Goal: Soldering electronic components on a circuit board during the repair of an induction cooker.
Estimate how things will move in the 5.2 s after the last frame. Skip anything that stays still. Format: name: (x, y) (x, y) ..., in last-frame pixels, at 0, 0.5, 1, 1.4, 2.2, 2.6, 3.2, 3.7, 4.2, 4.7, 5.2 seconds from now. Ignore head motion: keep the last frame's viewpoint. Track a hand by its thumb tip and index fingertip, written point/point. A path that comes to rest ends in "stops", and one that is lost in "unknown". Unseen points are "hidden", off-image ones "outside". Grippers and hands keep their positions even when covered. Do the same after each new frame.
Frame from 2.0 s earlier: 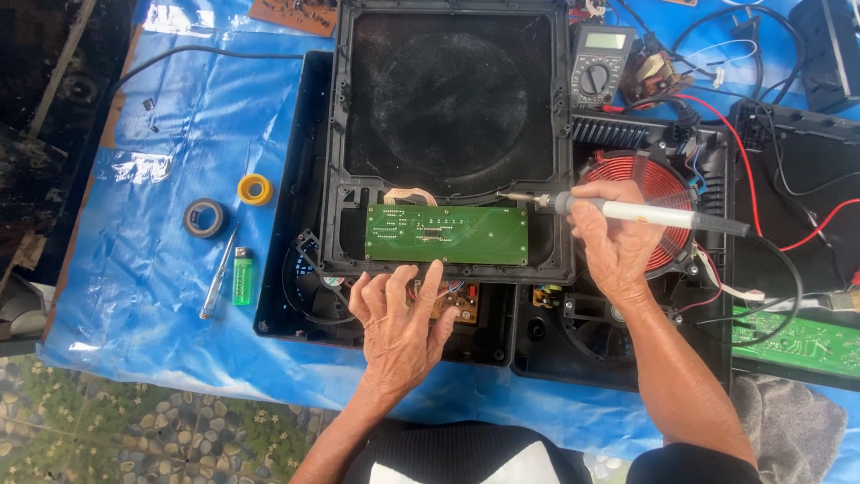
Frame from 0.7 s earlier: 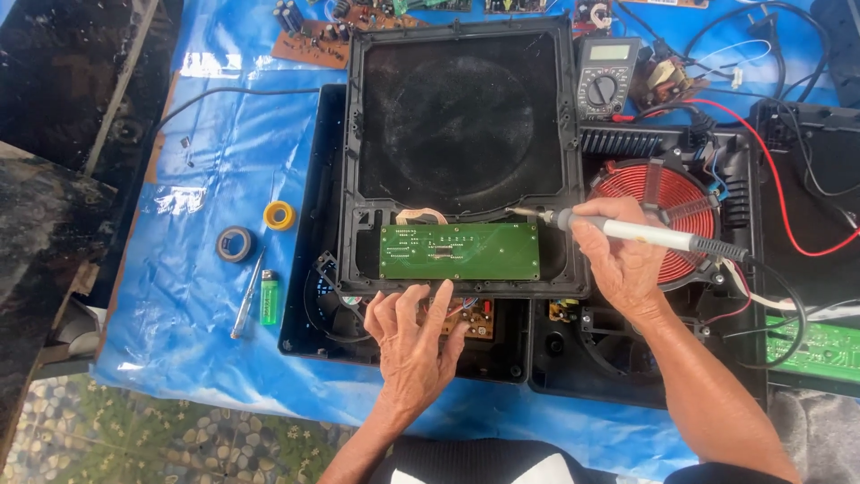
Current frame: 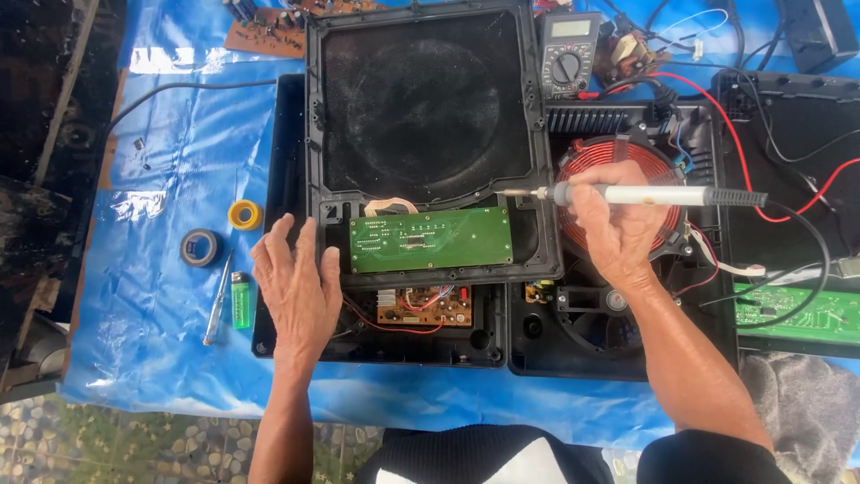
white and grey soldering iron: (629, 195) (600, 204) (599, 204) (599, 200) (594, 212) (538, 230) (530, 250) (586, 201) (642, 182) (577, 209) (454, 257)
left hand: (329, 249)/(311, 221) (329, 249)/(311, 223) (299, 273)/(301, 246) (316, 251)/(302, 231) (316, 250)/(306, 236) (319, 250)/(305, 235) stops
right hand: (573, 179)/(567, 177) (541, 193)/(543, 186) (539, 193)/(542, 185) (546, 190)/(546, 184) (530, 197)/(533, 191) (491, 223)/(492, 209) (490, 240)/(490, 226) (531, 214)/(537, 184) (581, 192)/(570, 201) (519, 222)/(513, 221) (415, 265)/(401, 250)

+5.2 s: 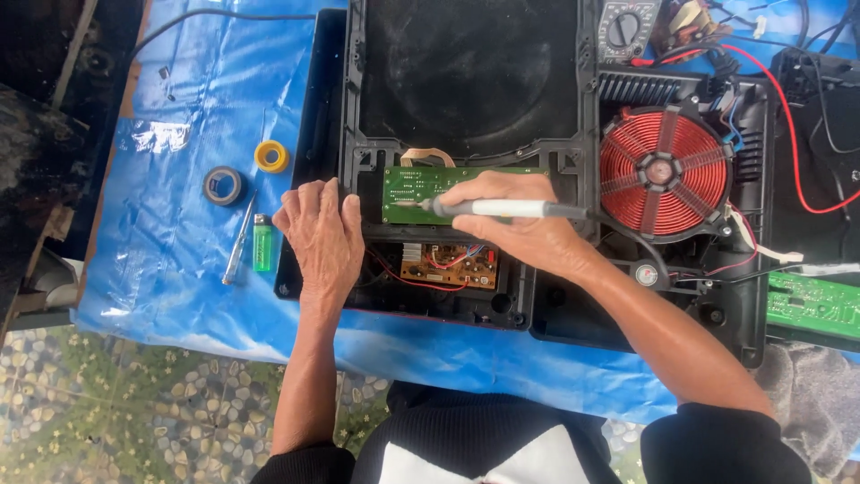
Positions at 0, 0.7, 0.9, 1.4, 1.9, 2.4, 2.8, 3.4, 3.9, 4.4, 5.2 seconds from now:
white and grey soldering iron: (494, 208) (643, 156) (714, 159) (734, 160) (638, 185) (625, 208) (631, 214) (688, 247) (705, 314) (707, 254) (667, 151)
black cooker cover with green circuit board: (470, 98) (470, 98) (470, 98) (470, 98) (465, 104) (466, 94) (469, 98) (479, 139) (513, 177) (486, 167) (450, 147)
left hand: (351, 198)/(336, 182) (351, 199)/(336, 181) (349, 199)/(334, 183) (344, 197)/(336, 182) (345, 134)/(341, 133) (334, 84)/(334, 106) (329, 83)/(330, 99) (344, 126)/(341, 128) (382, 167)/(379, 174) (352, 189)/(354, 193) (327, 192)/(332, 202)
right hand: (452, 214)/(440, 196) (588, 152)/(585, 139) (669, 140)/(650, 147) (694, 152)/(699, 189) (600, 188)/(603, 182) (582, 216)/(602, 193) (592, 219)/(607, 186) (640, 256)/(645, 215) (665, 313)/(659, 274) (664, 267)/(657, 223) (636, 175)/(616, 144)

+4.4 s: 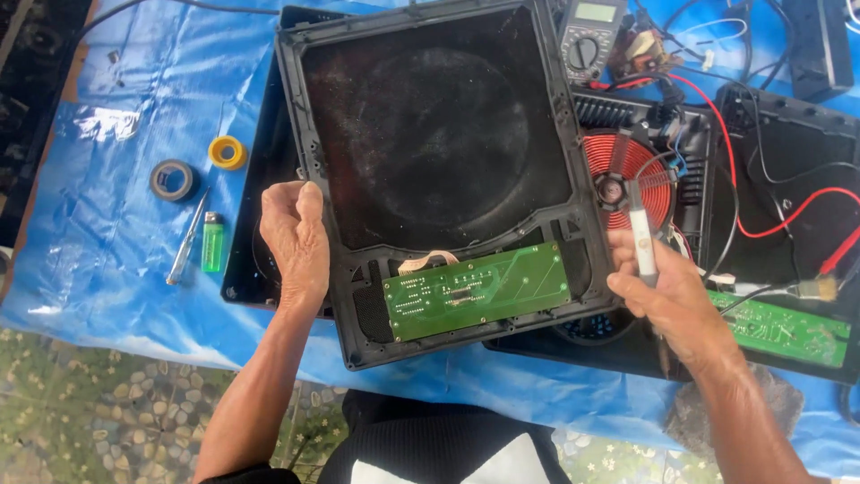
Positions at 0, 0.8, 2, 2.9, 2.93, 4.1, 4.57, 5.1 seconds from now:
white and grey soldering iron: (648, 269) (616, 169) (637, 109) (628, 215) (625, 216) (651, 203) (646, 207) (641, 210)
black cooker cover with green circuit board: (446, 175) (412, 153) (420, 138) stops
left hand: (307, 191)/(310, 195) (281, 192)/(286, 203) (339, 247)/(357, 222) (465, 329)/(432, 280) (466, 331)/(430, 279) (465, 343)/(400, 278) (457, 330)/(400, 279) (454, 335)/(402, 281)
right hand: (609, 280)/(605, 238) (588, 191)/(571, 160) (610, 119)/(609, 117) (569, 226)/(567, 203) (567, 225)/(566, 204) (577, 198)/(584, 189) (583, 193)/(588, 189) (577, 199)/(583, 193)

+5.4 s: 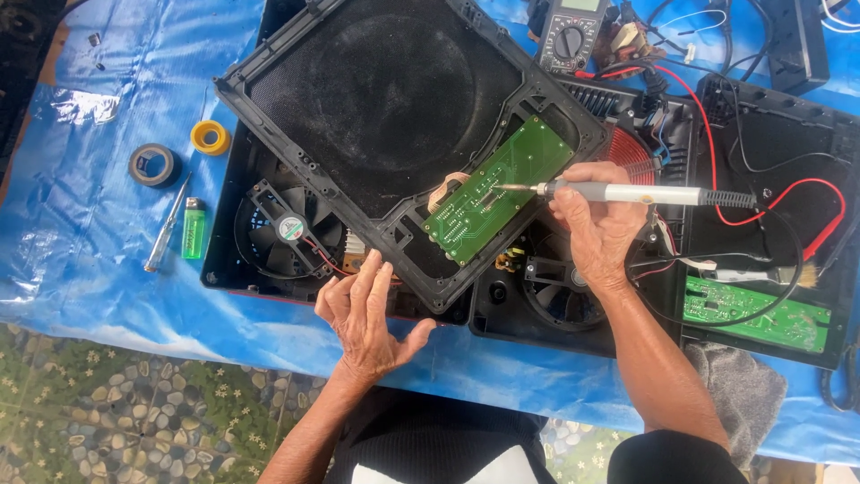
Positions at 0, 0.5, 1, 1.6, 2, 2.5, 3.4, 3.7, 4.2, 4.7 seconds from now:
white and grey soldering iron: (626, 192) (624, 196) (622, 202) (659, 166) (667, 161) (668, 171) (648, 179) (645, 176) stops
left hand: (436, 321)/(389, 265) (430, 319)/(390, 264) (408, 297)/(381, 253) (335, 145)/(280, 106) (312, 117)/(265, 90) (295, 108)/(252, 88) (285, 107)/(239, 90) (284, 108)/(242, 92) (289, 105)/(256, 93) (295, 104)/(269, 94)
right hand: (562, 183)/(568, 178) (558, 184)/(565, 179) (550, 193)/(557, 183) (592, 165)/(589, 147) (615, 152)/(610, 139) (605, 165)/(605, 161) (582, 172)/(584, 170) (579, 174)/(581, 172) stops

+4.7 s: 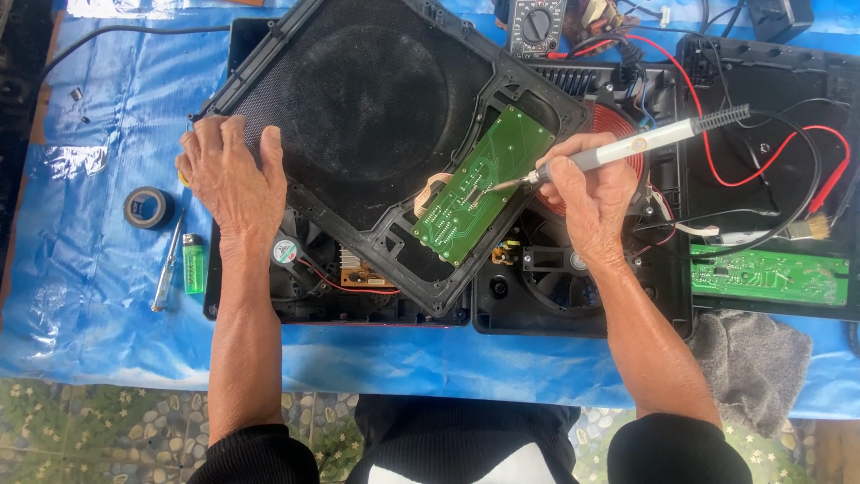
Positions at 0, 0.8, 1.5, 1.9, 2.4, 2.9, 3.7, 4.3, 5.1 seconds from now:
white and grey soldering iron: (619, 149) (619, 150) (606, 155) (606, 155) (597, 158) (594, 160) (592, 173) stops
left hand: (271, 127)/(245, 120) (274, 127)/(252, 120) (282, 129)/(261, 124) (279, 128)/(258, 120) (281, 128)/(261, 120) (279, 127)/(263, 118) (287, 129)/(271, 122) (282, 126)/(271, 119) (287, 129)/(270, 107)
right hand: (553, 157)/(556, 155) (555, 156)/(555, 155) (541, 160)/(545, 159) (542, 159)/(544, 160) (535, 165)/(535, 165) (531, 167)/(531, 164) (530, 176)/(531, 170) (532, 177)/(538, 171) (526, 184)/(536, 170)

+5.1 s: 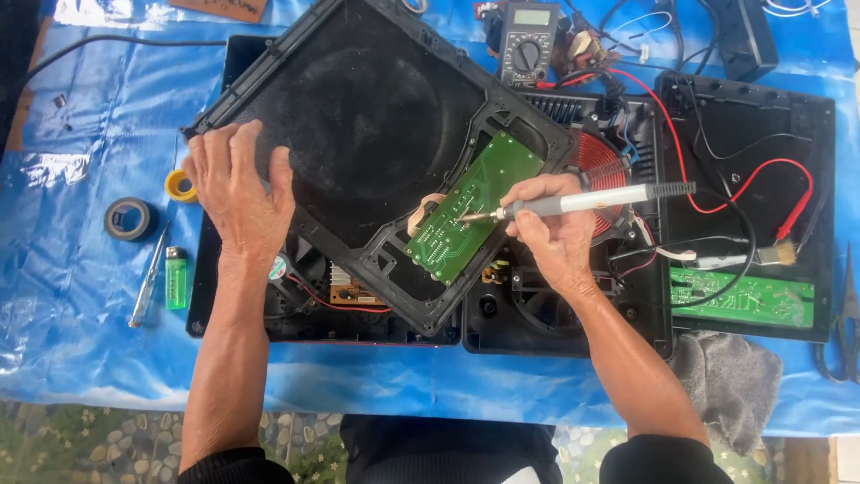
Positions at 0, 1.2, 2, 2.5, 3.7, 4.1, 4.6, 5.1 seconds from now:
left hand: (280, 148)/(264, 127) (457, 337)/(433, 305) (443, 334)/(437, 322) (427, 328)/(420, 311) (407, 309)/(403, 289) (409, 307)/(405, 287) (411, 309)/(408, 291) (422, 315)/(412, 290)

